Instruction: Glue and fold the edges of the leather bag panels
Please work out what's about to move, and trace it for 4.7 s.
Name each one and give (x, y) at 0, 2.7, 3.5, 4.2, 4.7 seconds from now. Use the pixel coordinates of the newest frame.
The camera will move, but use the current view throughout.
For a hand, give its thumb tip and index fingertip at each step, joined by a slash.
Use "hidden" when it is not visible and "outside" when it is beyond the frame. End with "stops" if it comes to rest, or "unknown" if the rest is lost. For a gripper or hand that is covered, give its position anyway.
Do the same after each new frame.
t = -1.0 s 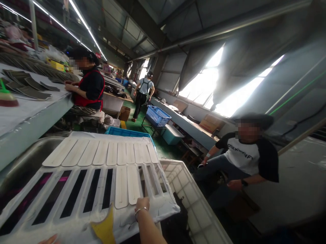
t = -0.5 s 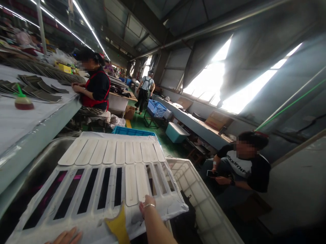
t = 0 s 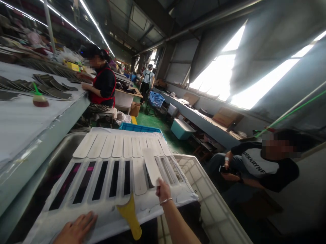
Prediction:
white oblong leather panel: (152, 167) outside outside outside outside
right hand: (160, 175)/(158, 182) outside outside outside outside

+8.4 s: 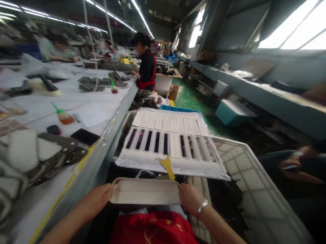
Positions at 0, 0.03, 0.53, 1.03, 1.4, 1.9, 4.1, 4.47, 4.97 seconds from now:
white oblong leather panel: (146, 193) (147, 193) (145, 194) (147, 193) (147, 194) (147, 192) (143, 192) (139, 198) (145, 193)
brown leather bag body: (146, 181) (147, 180) (144, 181) (147, 181) (146, 181) (146, 179) (142, 179) (138, 185) (145, 181)
left hand: (112, 185)/(109, 198) (112, 184)/(109, 199) (118, 182)/(121, 181) (116, 192)/(109, 200) (112, 188)/(109, 200) (111, 184)/(107, 201) (111, 183)/(109, 197) unknown

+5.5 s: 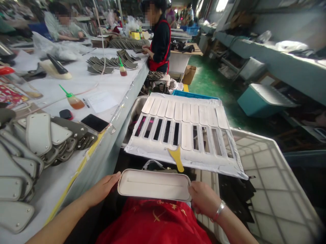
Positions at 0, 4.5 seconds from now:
white oblong leather panel: (154, 186) (143, 186)
brown leather bag body: (154, 173) (144, 174)
left hand: (122, 175)/(124, 185) (176, 205)/(181, 198)

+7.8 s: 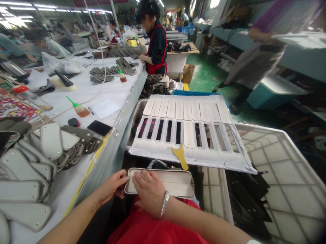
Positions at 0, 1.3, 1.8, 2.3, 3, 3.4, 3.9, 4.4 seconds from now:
white oblong leather panel: (161, 183) (175, 179) (164, 183) (153, 186) (154, 186) (158, 189) (161, 190) (162, 190)
brown leather bag body: (171, 197) (175, 173) (167, 186) (158, 201) (152, 173) (164, 174) (167, 178) (171, 179)
right hand: (133, 204)/(132, 177) (189, 186)/(198, 190) unknown

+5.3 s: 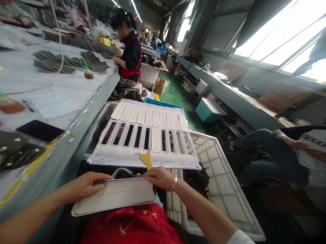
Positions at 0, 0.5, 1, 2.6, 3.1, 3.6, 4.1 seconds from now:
white oblong leather panel: (115, 195) (122, 200) (123, 200) hidden hidden (111, 197) (113, 194)
brown leather bag body: (120, 180) (133, 182) (135, 181) hidden hidden (108, 182) (114, 182)
left hand: (104, 185)/(114, 180) (137, 184)/(144, 182) (129, 184)/(142, 179) unknown

